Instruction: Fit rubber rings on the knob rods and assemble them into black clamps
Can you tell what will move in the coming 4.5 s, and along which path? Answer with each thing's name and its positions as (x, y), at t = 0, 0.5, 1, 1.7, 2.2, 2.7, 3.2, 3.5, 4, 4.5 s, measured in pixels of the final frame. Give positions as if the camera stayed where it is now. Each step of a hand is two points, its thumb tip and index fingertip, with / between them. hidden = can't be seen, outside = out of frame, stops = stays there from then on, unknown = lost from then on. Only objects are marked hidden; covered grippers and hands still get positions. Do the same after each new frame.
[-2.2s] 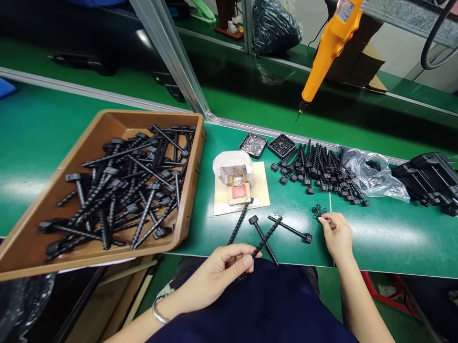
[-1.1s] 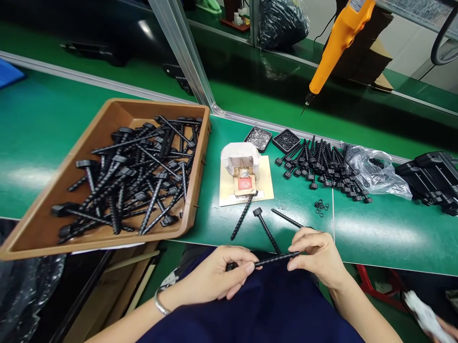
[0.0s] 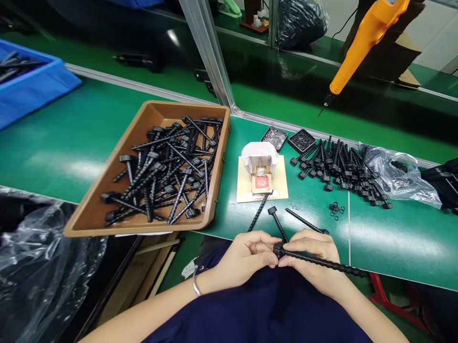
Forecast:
black threaded knob rod: (315, 260) (296, 283) (290, 294) (289, 308) (287, 307) (278, 237) (320, 155) hidden hidden hidden
black threaded knob rod: (258, 213) (258, 213) (258, 213) (258, 213) (258, 213) (258, 213) (260, 209) (262, 216) (243, 234) (244, 238)
left hand: (281, 255)/(279, 249) (276, 250)/(281, 240) (275, 263)/(284, 255) (280, 279)/(281, 275) (277, 281)/(285, 268) (279, 244)/(280, 246) (258, 221)/(255, 219) (255, 231)/(257, 217) (265, 231)/(271, 237) (265, 234)/(262, 238)
right hand: (281, 261)/(283, 251) (291, 250)/(277, 247) (273, 268)/(276, 251) (276, 283)/(283, 264) (285, 281)/(282, 272) (282, 251)/(281, 237) (316, 156)/(322, 158) (346, 196)/(343, 198) (338, 219)/(336, 222) (336, 218)/(336, 218)

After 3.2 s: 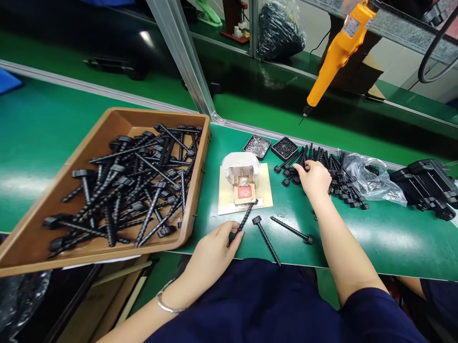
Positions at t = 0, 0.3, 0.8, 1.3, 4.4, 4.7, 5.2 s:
black threaded knob rod: (244, 220) (245, 227) (225, 250) (226, 255) (293, 273) (299, 280) (274, 293)
left hand: (242, 233)/(238, 231) (238, 245)/(241, 229) (248, 244)/(254, 249) (248, 247)/(246, 251) (279, 264)/(284, 252) (274, 262)/(262, 247) (258, 254)/(267, 246)
right hand: (298, 164)/(304, 165) (327, 200)/(325, 203) (322, 223)/(321, 226) (320, 222)/(320, 222) (251, 272)/(250, 260) (272, 257)/(268, 254) (259, 266)/(262, 240)

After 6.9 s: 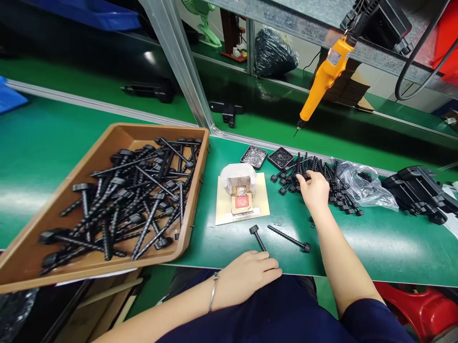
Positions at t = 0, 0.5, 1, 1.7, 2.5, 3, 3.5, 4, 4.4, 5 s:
black threaded knob rod: (259, 240) (253, 235) (259, 241) (270, 269) (271, 276) (260, 280) (283, 262) (270, 300) (259, 315) (264, 315)
small black rubber ring: hidden (323, 224) (314, 224) (283, 256) hidden hidden hidden hidden hidden hidden
left hand: (274, 275)/(280, 277) (252, 250)/(261, 247) (235, 245)/(231, 252) (265, 279)/(269, 295) (264, 286)/(267, 305) (256, 280)/(254, 277) (252, 270)/(255, 264) (252, 265)/(259, 252) (255, 276)/(267, 265) (258, 283)/(271, 277)
right hand: (299, 173)/(304, 172) (326, 225)/(322, 225) (315, 225)/(314, 228) (283, 260)/(282, 257) (280, 287)/(279, 267) (252, 297)/(252, 284) (257, 280)/(258, 268) (269, 260)/(257, 257) (251, 293)/(258, 265) (255, 303)/(259, 278)

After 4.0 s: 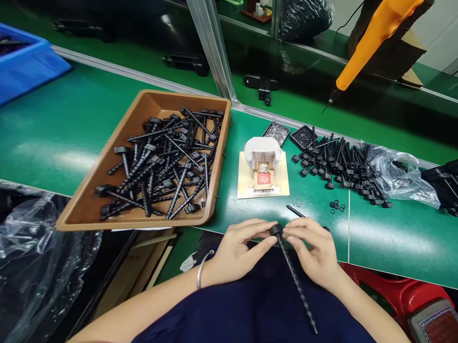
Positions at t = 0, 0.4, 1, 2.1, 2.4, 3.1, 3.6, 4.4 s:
black threaded knob rod: (295, 276) (283, 290) (286, 297) (282, 246) (302, 186) (319, 145) hidden hidden
black threaded knob rod: (299, 213) (299, 213) (299, 213) (299, 213) (299, 213) (299, 213) (299, 213) (319, 224)
left hand: (273, 239)/(280, 229) (276, 250)/(289, 242) (278, 256)/(291, 253) (287, 251)/(290, 250) (284, 233)/(291, 238) (319, 149)/(311, 141) (314, 153)/(310, 150) (314, 235)/(317, 227)
right hand: (290, 238)/(280, 233) (273, 265)/(278, 240) (277, 275)/(279, 252) (282, 259)/(281, 243) (299, 204)/(298, 203) (352, 207)/(342, 209) (350, 224)/(341, 223) (338, 208)/(333, 207)

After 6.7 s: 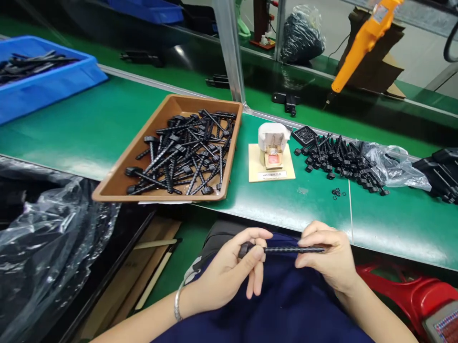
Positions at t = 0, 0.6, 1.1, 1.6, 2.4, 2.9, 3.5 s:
black threaded knob rod: (281, 250) (375, 244) (401, 270) (339, 273) (312, 231) (340, 186) (326, 148)
left hand: (264, 247)/(271, 243) (362, 217)/(354, 211) (397, 247)/(379, 231) (347, 239)/(346, 242) (306, 215)/(303, 222) (300, 199)/(293, 211) (311, 161)/(312, 156)
right hand: (286, 269)/(291, 249) (358, 235)/(362, 234) (400, 243)/(404, 238) (349, 250)/(339, 230) (305, 212)/(304, 200) (337, 197)/(339, 195) (323, 151)/(326, 155)

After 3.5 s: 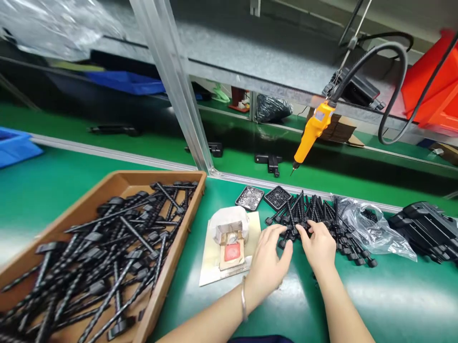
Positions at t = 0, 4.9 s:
left hand: (286, 242)/(287, 232) outside
right hand: (299, 225)/(305, 223) outside

